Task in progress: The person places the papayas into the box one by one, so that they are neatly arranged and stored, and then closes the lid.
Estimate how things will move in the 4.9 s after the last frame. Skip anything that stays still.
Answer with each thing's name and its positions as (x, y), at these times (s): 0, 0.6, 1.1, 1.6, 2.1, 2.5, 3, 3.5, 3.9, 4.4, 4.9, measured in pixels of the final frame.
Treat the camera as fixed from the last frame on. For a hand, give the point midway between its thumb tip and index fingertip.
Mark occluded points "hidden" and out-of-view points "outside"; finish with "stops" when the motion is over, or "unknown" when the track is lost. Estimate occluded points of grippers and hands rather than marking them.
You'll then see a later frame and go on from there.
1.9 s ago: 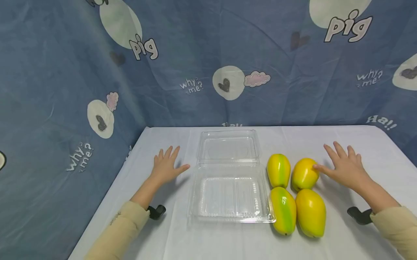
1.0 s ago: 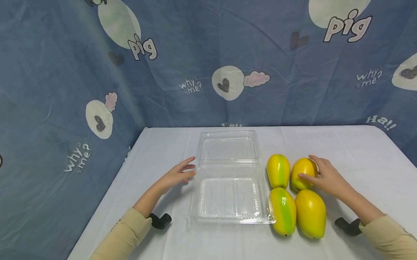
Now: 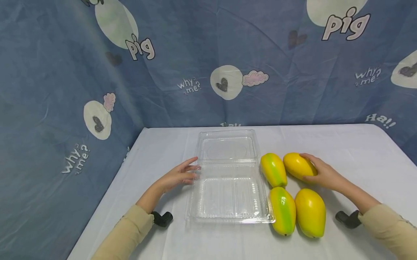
small yellow papaya with green tip: (300, 167) (305, 163) (302, 157) (292, 159) (276, 161) (264, 167) (256, 170) (251, 176) stops
right hand: (293, 165) (299, 161) (297, 155) (287, 158) (271, 160) (258, 165) (249, 169) (244, 171) (242, 174) (243, 173) (248, 171)

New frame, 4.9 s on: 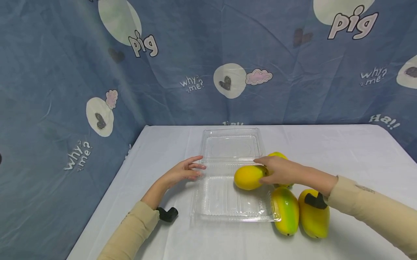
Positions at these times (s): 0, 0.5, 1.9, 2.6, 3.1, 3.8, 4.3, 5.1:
large yellow papaya: (314, 214) (314, 214) (314, 214) (316, 213) (318, 206) (316, 194) (307, 186) (283, 182)
right hand: (251, 170) (269, 172) (305, 201) (309, 198) (312, 194) (307, 184) (296, 178) (273, 179)

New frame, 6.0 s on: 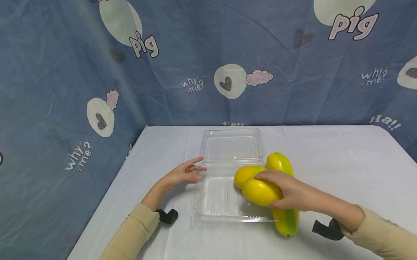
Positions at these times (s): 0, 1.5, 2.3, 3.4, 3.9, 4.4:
large yellow papaya: (264, 193) (256, 204) stops
yellow papaya with green stripe: (286, 218) (286, 218) (286, 218) (288, 212) stops
right hand: (254, 191) (243, 205) (255, 191) (281, 200) stops

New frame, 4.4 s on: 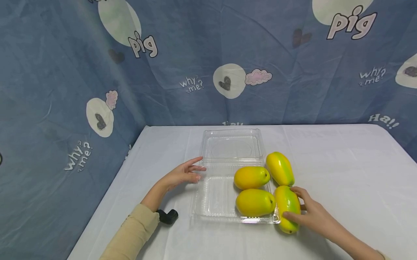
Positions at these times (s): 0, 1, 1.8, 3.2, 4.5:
yellow papaya with green stripe: (287, 209) (289, 210) (296, 204) (284, 170) (238, 161)
right hand: (279, 199) (282, 199) (290, 195) (277, 165) (232, 158)

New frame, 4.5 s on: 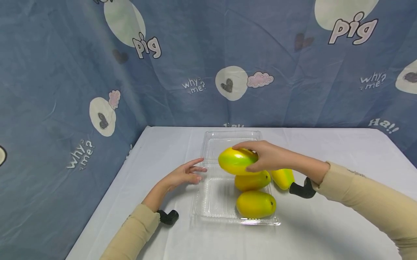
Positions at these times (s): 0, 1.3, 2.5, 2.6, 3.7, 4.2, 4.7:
yellow papaya with green stripe: (240, 162) (221, 177) (218, 180) (219, 180) (213, 196) stops
right hand: (233, 159) (212, 174) (209, 178) (209, 177) (268, 157) (271, 165) (271, 165)

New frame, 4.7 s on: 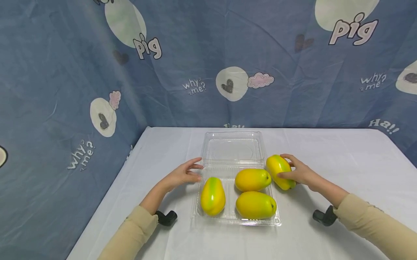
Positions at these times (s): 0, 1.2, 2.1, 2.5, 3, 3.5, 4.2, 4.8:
yellow papaya with green stripe: (213, 196) (217, 197) (225, 180) (223, 177) stops
yellow papaya with green stripe: (281, 173) (285, 173) (285, 173) (285, 172) (285, 172) (287, 167) (291, 160) (267, 169)
left hand: (196, 167) (218, 191) (222, 178) (218, 175) (211, 174) (202, 169) stops

